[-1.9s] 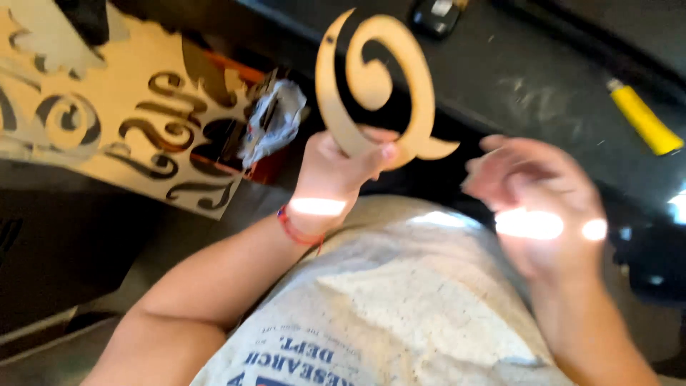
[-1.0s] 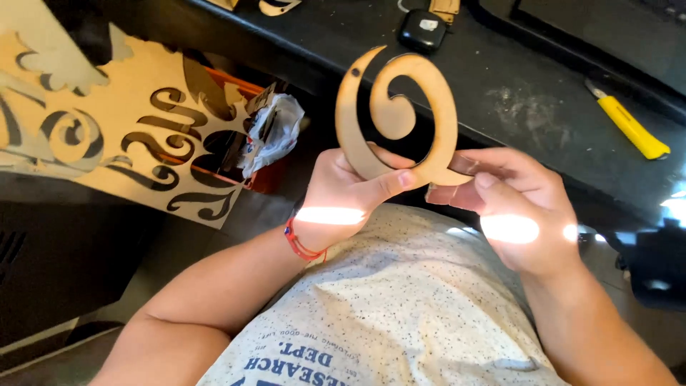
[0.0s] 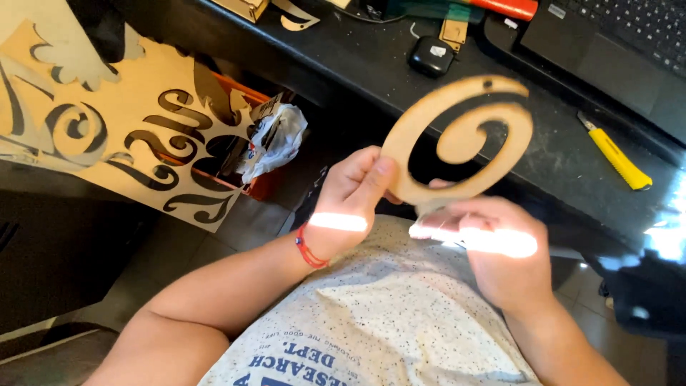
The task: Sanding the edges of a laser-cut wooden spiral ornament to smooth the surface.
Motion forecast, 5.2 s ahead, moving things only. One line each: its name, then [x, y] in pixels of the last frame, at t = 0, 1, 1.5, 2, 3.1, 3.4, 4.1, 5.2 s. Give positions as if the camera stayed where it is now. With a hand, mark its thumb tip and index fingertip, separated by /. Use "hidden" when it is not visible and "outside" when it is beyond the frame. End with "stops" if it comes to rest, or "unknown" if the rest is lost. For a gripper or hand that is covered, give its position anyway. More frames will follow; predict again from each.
wooden spiral ornament: [456, 142] [489, 197] [483, 178] [496, 194] [492, 208] [496, 250] [495, 234] [494, 245]
reddish-brown sandpaper piece: [433, 226] [445, 212] [443, 197] [454, 207] [457, 214] [459, 233] [466, 233] [459, 241]
left hand: [395, 161]/[395, 186] [415, 154]/[422, 180] [418, 152]/[439, 179] [412, 159]/[429, 184] [425, 170]/[431, 195] [433, 188]/[437, 201] [435, 185]/[437, 200] [439, 187]/[440, 198]
right hand: [454, 222]/[445, 209] [458, 203]/[458, 186] [427, 214]/[443, 195] [435, 214]/[488, 184] [445, 200]/[450, 204] [445, 218]/[445, 222] [449, 227]/[458, 228] [460, 236]/[454, 226]

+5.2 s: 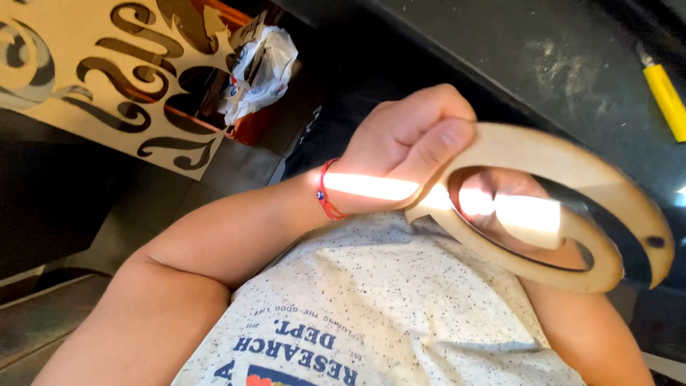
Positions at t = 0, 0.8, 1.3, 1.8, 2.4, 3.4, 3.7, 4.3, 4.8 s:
wooden spiral ornament: [539, 209] [561, 169] [546, 167] [489, 136] [484, 150] [497, 209] [491, 215] [490, 211] [487, 209]
reddish-brown sandpaper piece: [477, 195] [489, 165] [481, 166] [570, 174] [570, 192] [516, 219] [512, 226] hidden hidden
left hand: [470, 129]/[465, 144] [466, 108]/[462, 136] [463, 106]/[458, 130] [410, 79]/[414, 106] [453, 144]/[433, 132] [500, 205]/[466, 188] [500, 218]/[461, 188] [490, 215]/[466, 186] [497, 208]/[464, 186]
right hand: [479, 190]/[471, 177] [471, 152]/[487, 168] [457, 177]/[481, 184] [552, 185]/[536, 187] [528, 198]/[540, 180] [517, 197]/[496, 168] [506, 201]/[504, 176] [518, 196]/[519, 172] [497, 209]/[477, 178]

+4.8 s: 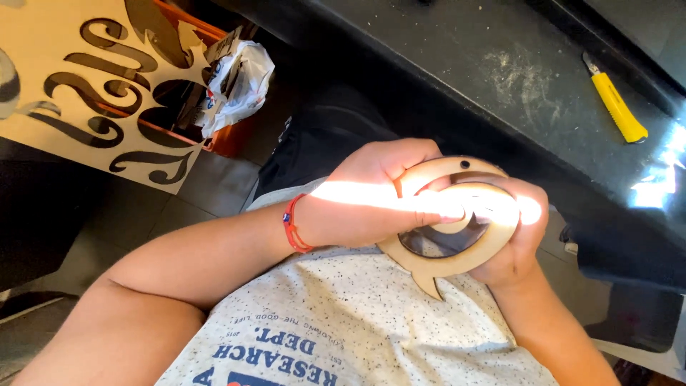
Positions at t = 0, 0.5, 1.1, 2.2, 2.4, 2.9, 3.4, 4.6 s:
wooden spiral ornament: [452, 217] [452, 221] [452, 244] [449, 234] [448, 231] [463, 248] [465, 246] [456, 247]
reddish-brown sandpaper piece: hidden hidden hidden [531, 261] [539, 262] [524, 268] [483, 242] hidden
left hand: [461, 216]/[432, 196] [461, 223]/[429, 199] [459, 242]/[433, 220] [455, 245]/[427, 217] [459, 243]/[416, 221] [471, 254]/[446, 231] [470, 254]/[438, 235] [463, 258]/[408, 231]
right hand: [461, 216]/[445, 188] [460, 208]/[453, 189] [464, 227]/[466, 220] [550, 267]/[541, 254] [511, 250]/[523, 246] [497, 243]/[515, 232] [470, 234]/[464, 215] [444, 256]/[453, 219]

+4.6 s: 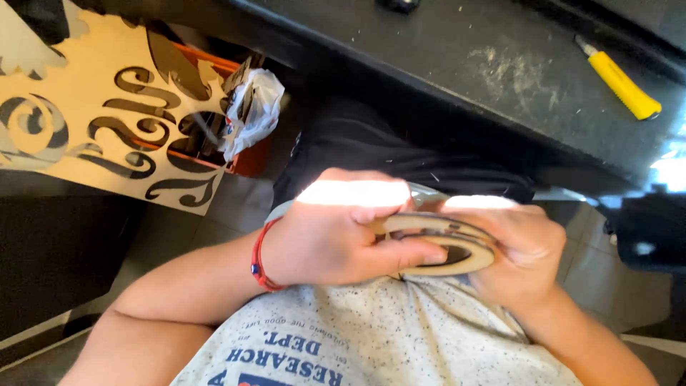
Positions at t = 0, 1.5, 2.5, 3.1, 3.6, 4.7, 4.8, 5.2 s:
wooden spiral ornament: [434, 244] [450, 171] [398, 68] [406, 94] [367, 95] [383, 109] [385, 120] [387, 120]
reddish-brown sandpaper piece: hidden [522, 62] [480, 107] [475, 79] [451, 50] [451, 107] [456, 82] [481, 20]
left hand: [442, 255]/[387, 232] [392, 196]/[409, 160] [385, 100]/[412, 88] [382, 130]/[419, 121] [365, 145]/[378, 119] [389, 197]/[404, 147] [394, 204]/[408, 155] [385, 212]/[403, 161]
right hand: [435, 255]/[443, 218] [540, 157]/[528, 153] [473, 122]/[480, 98] [476, 79]/[482, 68] [461, 44]/[457, 56] [455, 123]/[460, 121] [449, 103]/[458, 99] [467, 30]/[473, 35]

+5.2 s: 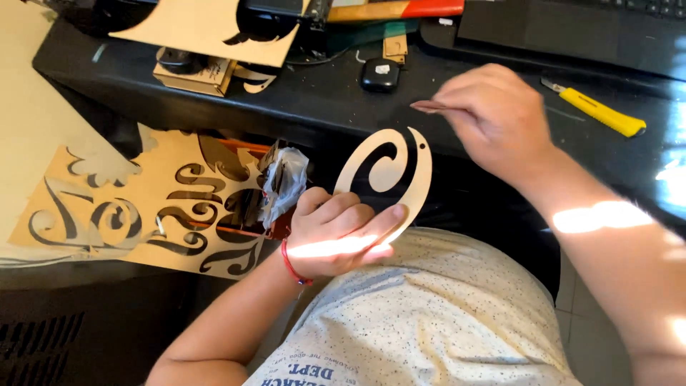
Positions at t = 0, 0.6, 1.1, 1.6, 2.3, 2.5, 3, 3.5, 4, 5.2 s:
wooden spiral ornament: [384, 180] [361, 170] [383, 147] [462, 105] [480, 108] [495, 163] [496, 194] [496, 215] [432, 229] [418, 196]
reddish-brown sandpaper piece: [431, 107] [455, 119] [511, 117] [548, 124] [548, 124] [548, 124] [548, 124] [548, 124] [524, 121] [467, 167]
left hand: [395, 252]/[401, 209] [357, 247]/[351, 221] [329, 171]/[344, 143] [413, 166]/[413, 170] [419, 167]/[420, 186] [426, 194]/[413, 216] [424, 224]/[424, 234] [428, 226]/[415, 238] [428, 242]/[429, 222] [405, 211]/[416, 192]
right hand: [433, 106]/[438, 109] [480, 115]/[466, 131] [511, 142]/[513, 94] [471, 166]/[472, 140] [494, 191]/[512, 202] [602, 212]/[575, 106] [583, 186]/[623, 184] [570, 225]/[621, 220] [512, 144]/[510, 111] [493, 185]/[475, 188]

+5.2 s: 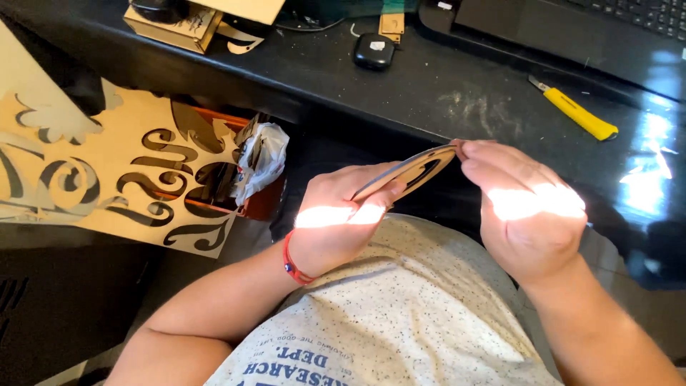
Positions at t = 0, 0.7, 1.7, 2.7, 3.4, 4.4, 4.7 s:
wooden spiral ornament: [407, 175] [426, 177] [439, 179] [440, 187] [408, 260] [409, 272] [409, 268]
reddish-brown sandpaper piece: [461, 148] [478, 151] [467, 159] [504, 149] [476, 275] [451, 289] [443, 283]
left hand: [394, 188]/[406, 171] [412, 191]/[426, 171] [428, 186]/[408, 207] [412, 193]/[428, 174] [395, 256]/[414, 256] [398, 272]/[414, 269] [403, 268]/[416, 267]
right hand: [485, 168]/[466, 169] [496, 173]/[481, 177] [468, 185]/[460, 197] [611, 203]/[556, 154] [510, 332]/[482, 319] [472, 334]/[467, 328] [468, 323]/[461, 315]

